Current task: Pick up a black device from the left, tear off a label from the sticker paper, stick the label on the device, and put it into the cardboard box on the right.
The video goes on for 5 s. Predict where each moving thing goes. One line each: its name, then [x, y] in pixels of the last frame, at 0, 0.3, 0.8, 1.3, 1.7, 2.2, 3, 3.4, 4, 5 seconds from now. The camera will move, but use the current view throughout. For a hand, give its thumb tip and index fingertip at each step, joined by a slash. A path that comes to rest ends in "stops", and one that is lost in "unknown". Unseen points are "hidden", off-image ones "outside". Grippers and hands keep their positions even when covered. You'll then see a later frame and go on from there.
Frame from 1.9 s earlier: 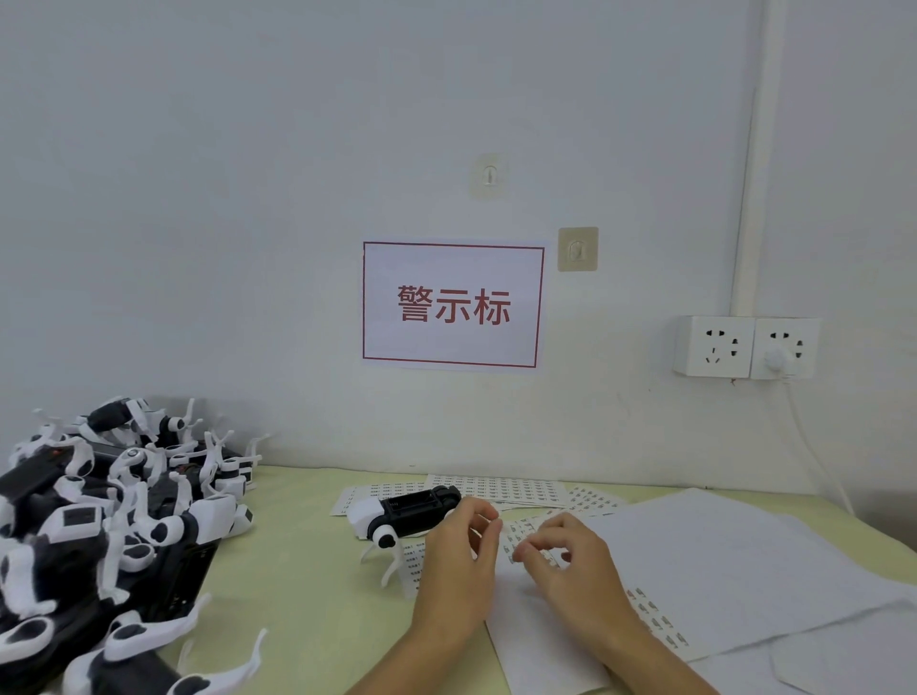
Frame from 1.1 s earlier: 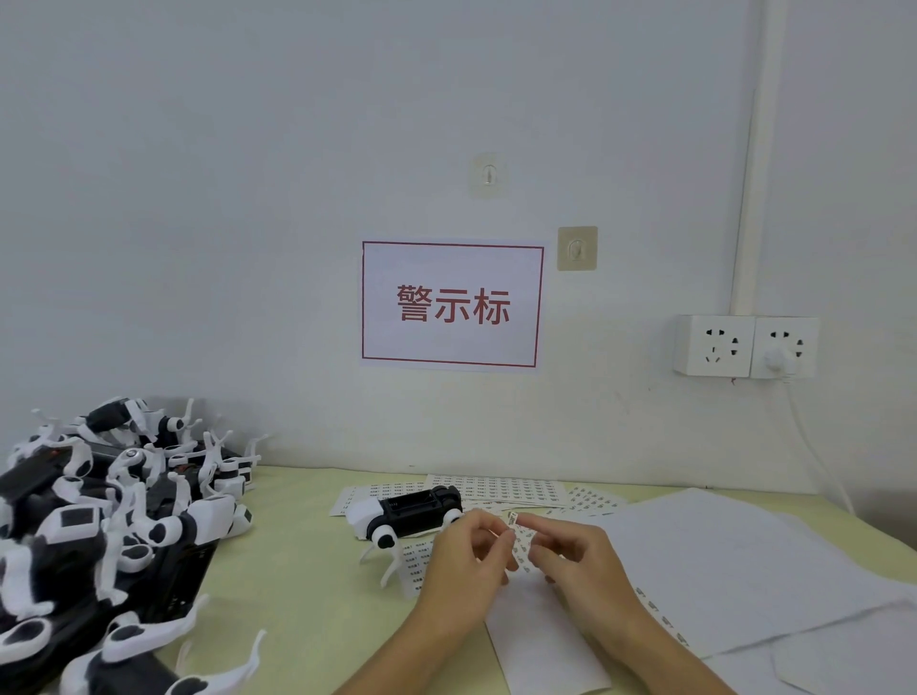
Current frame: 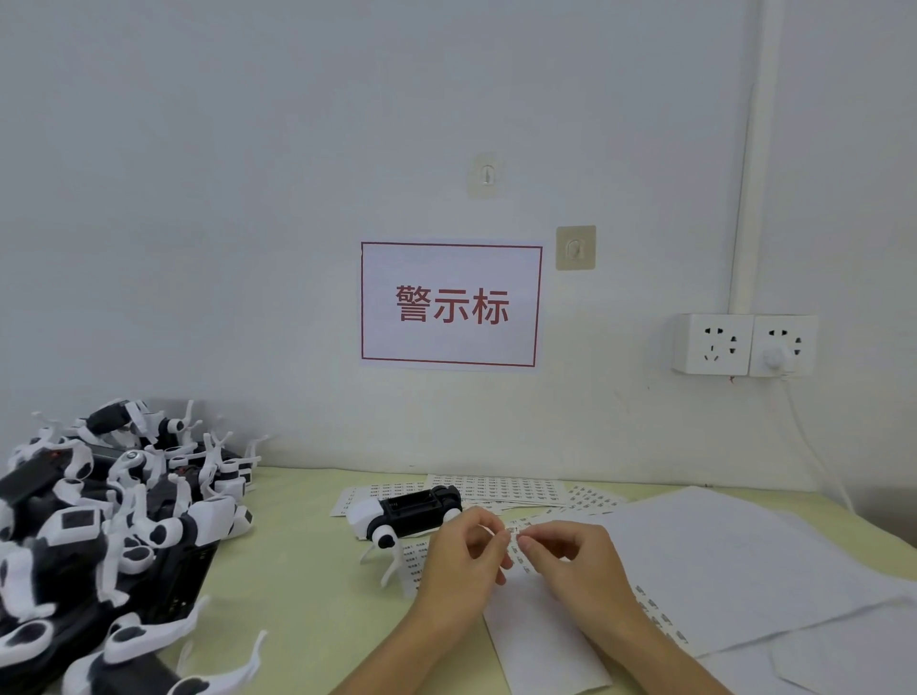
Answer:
black and white robot dog toy: [405, 513] [405, 513] [405, 513] [429, 506] [431, 472] [490, 453] [498, 452] stops
small white printed label: [514, 532] [517, 536] [534, 528] [530, 516] [525, 506] [520, 444] [517, 435] [516, 433] [517, 432] hidden
left hand: [503, 534]/[506, 542] [512, 537]/[515, 546] [492, 504]/[509, 524] [406, 532]/[406, 491] [444, 495]/[417, 480] [508, 470]/[509, 391] [524, 444]/[531, 383] [522, 439]/[531, 384] [517, 431]/[528, 384] [512, 421]/[526, 390]
right hand: [518, 541]/[511, 547] [519, 543]/[516, 551] [534, 534]/[533, 546] [534, 532]/[529, 546] [532, 510]/[529, 520] [530, 440]/[535, 458] [521, 430]/[516, 438] [522, 430]/[517, 436] [522, 429]/[520, 432] [540, 401]/[536, 394]

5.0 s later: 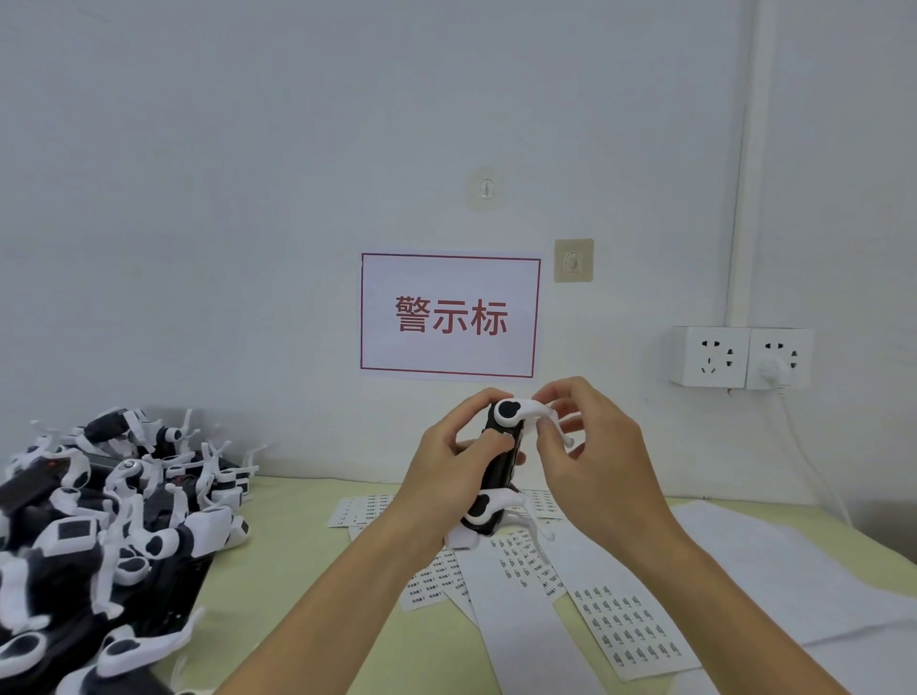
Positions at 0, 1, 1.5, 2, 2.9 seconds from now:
black and white robot dog toy: [497, 466] [500, 471] [499, 476] [505, 473] [563, 450]
small white printed label: hidden [510, 447] [512, 448] [515, 450] [589, 447]
left hand: [510, 433]/[523, 402] [506, 452]/[525, 412] [507, 462]/[521, 416] [510, 461]/[531, 412] [543, 452]/[527, 434]
right hand: [537, 414]/[533, 406] [540, 414]/[532, 416] [538, 418]/[530, 416] [544, 412]/[538, 413] [612, 416]/[584, 408]

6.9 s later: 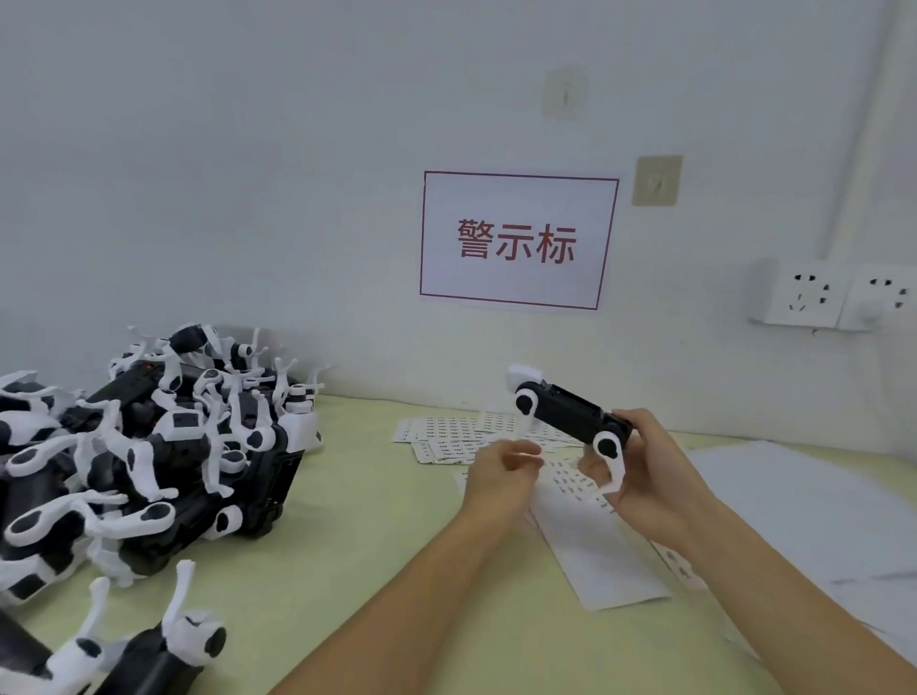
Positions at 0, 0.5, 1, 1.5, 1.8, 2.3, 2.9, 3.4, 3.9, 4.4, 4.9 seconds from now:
black and white robot dog toy: [569, 416] [569, 442] [499, 410] [465, 424] [472, 429] stops
long white sticker sheet: [587, 535] [587, 535] [587, 535] [581, 535] [587, 536] [592, 517] [585, 517] [564, 525] stops
left hand: [529, 467]/[547, 452] [534, 435]/[528, 410] [483, 408]/[472, 405] [455, 422]/[406, 387] [536, 439]/[525, 397] [571, 479]/[563, 446] [570, 480]/[563, 456] [554, 470]/[558, 474] [553, 467]/[552, 472] [544, 469]/[550, 474] [550, 473]/[548, 482]
right hand: [596, 416]/[579, 424] [592, 433]/[573, 449] [610, 457]/[604, 447] [543, 498]/[579, 454] [545, 498]/[588, 450] [570, 466]/[564, 459] [573, 468]/[568, 482] [565, 480]/[565, 496] [566, 487]/[592, 511] [564, 481]/[579, 508] [560, 482]/[571, 512]

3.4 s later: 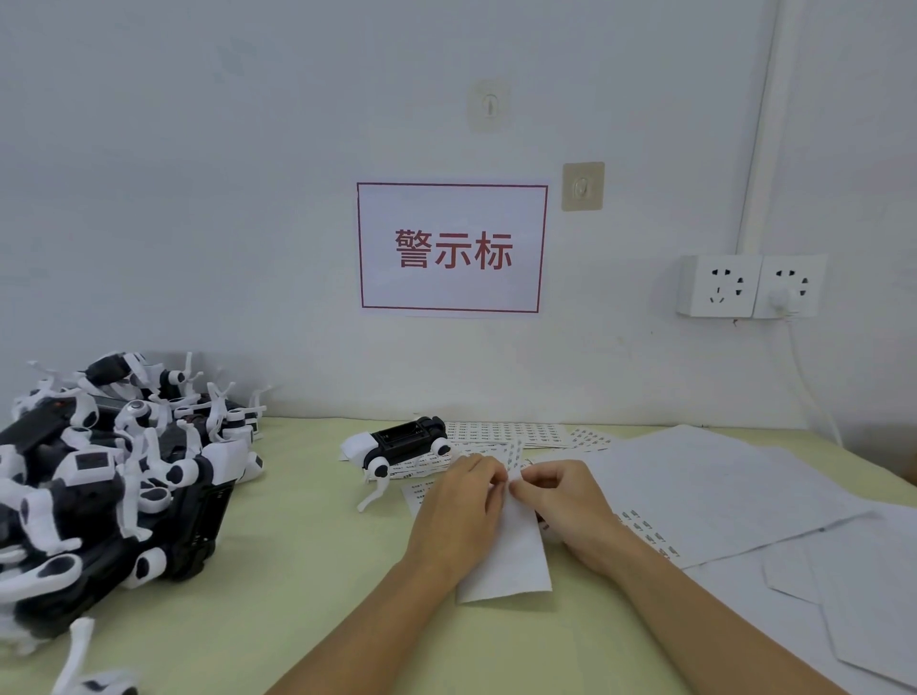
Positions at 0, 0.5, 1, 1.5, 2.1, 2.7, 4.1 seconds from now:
small white printed label: hidden hidden hidden hidden [527, 462] [504, 473] [482, 451]
left hand: [498, 476]/[503, 479] [497, 472]/[498, 477] [489, 475]/[496, 480] [495, 479]/[493, 487] [466, 462]/[475, 463] [488, 469]/[500, 476] [477, 460]/[481, 468]
right hand: [510, 484]/[510, 501] [512, 492]/[535, 513] [509, 486]/[523, 512] [504, 486]/[515, 516] [525, 463]/[542, 504] [514, 470]/[500, 478] [500, 492]/[480, 442]

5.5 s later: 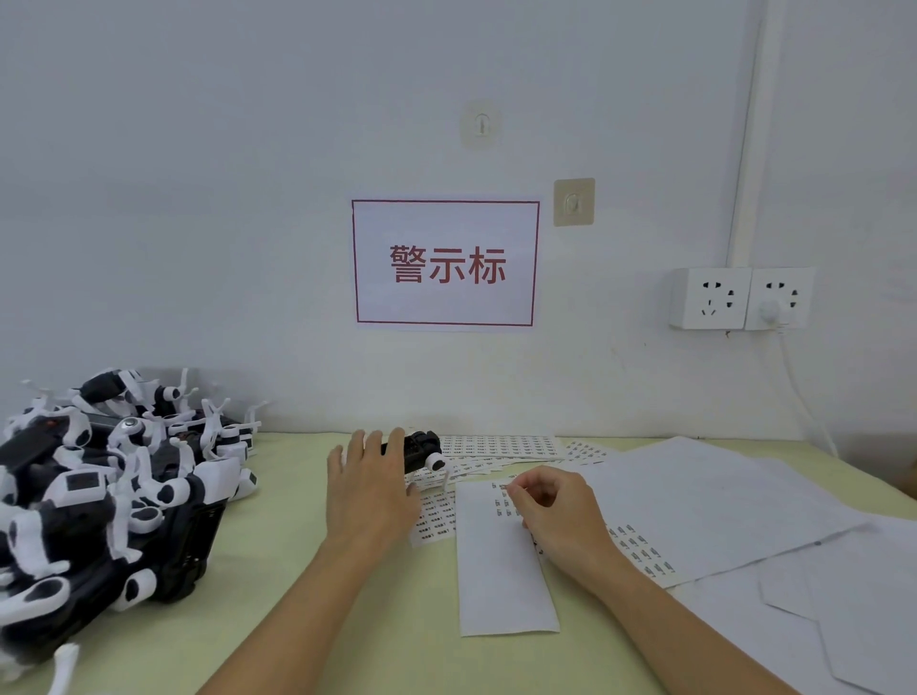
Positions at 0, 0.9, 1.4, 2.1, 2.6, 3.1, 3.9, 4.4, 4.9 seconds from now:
black and white robot dog toy: [408, 454] [476, 493] stops
small white printed label: hidden [525, 479] [518, 466] [483, 471] [483, 469] [486, 471] [482, 473] hidden hidden
left hand: [413, 469]/[401, 421] [496, 491]/[473, 435] [492, 489]/[481, 435] [484, 496]/[489, 441] [487, 494]/[490, 438] [489, 493]/[488, 436] [487, 483]/[482, 434] [489, 473]/[484, 431] [487, 473]/[482, 430]
right hand: [510, 484]/[509, 493] [531, 477]/[526, 486] [523, 464]/[522, 467] [479, 457]/[483, 467] [478, 459]/[483, 466] [483, 456]/[485, 464] [481, 456]/[479, 465] stops

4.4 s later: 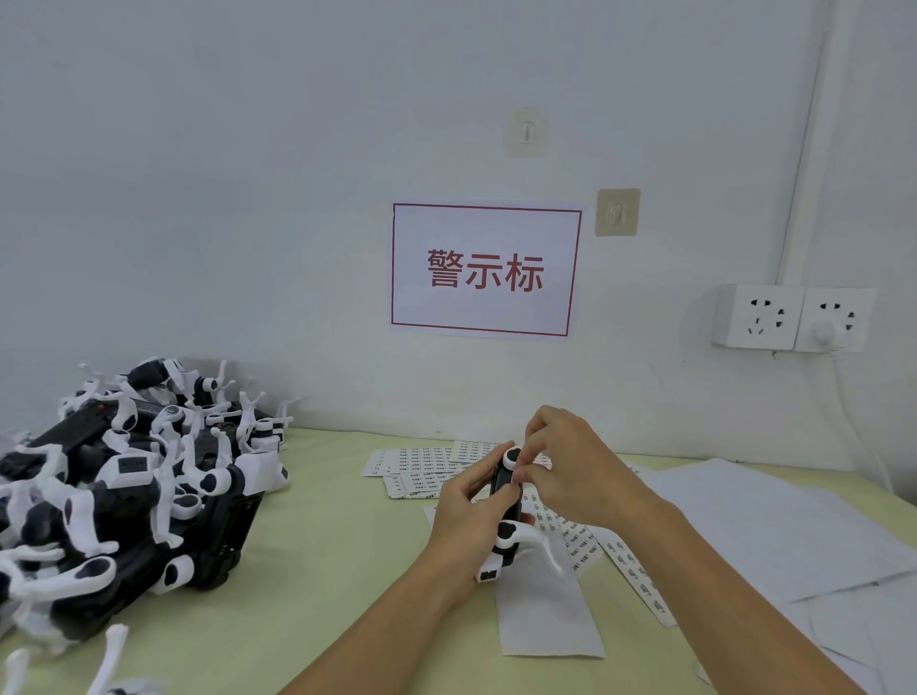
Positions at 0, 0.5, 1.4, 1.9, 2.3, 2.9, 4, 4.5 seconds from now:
black and white robot dog toy: [507, 509] [507, 510] [505, 509] [503, 509] [500, 510] [501, 514] [521, 470] [514, 467]
small white printed label: hidden hidden [512, 480] hidden hidden hidden [540, 454] [528, 464]
left hand: [523, 484]/[518, 441] [520, 484]/[517, 439] [516, 487]/[517, 440] [513, 484]/[523, 440] [508, 486]/[518, 453] [515, 498]/[516, 457] [493, 460]/[491, 454] [474, 458]/[465, 459]
right hand: [511, 467]/[513, 476] [509, 467]/[513, 474] [525, 454]/[529, 464] [516, 442]/[498, 445] [514, 441]/[505, 459] [511, 444]/[507, 464] [563, 430]/[560, 445] [557, 455]/[576, 465]

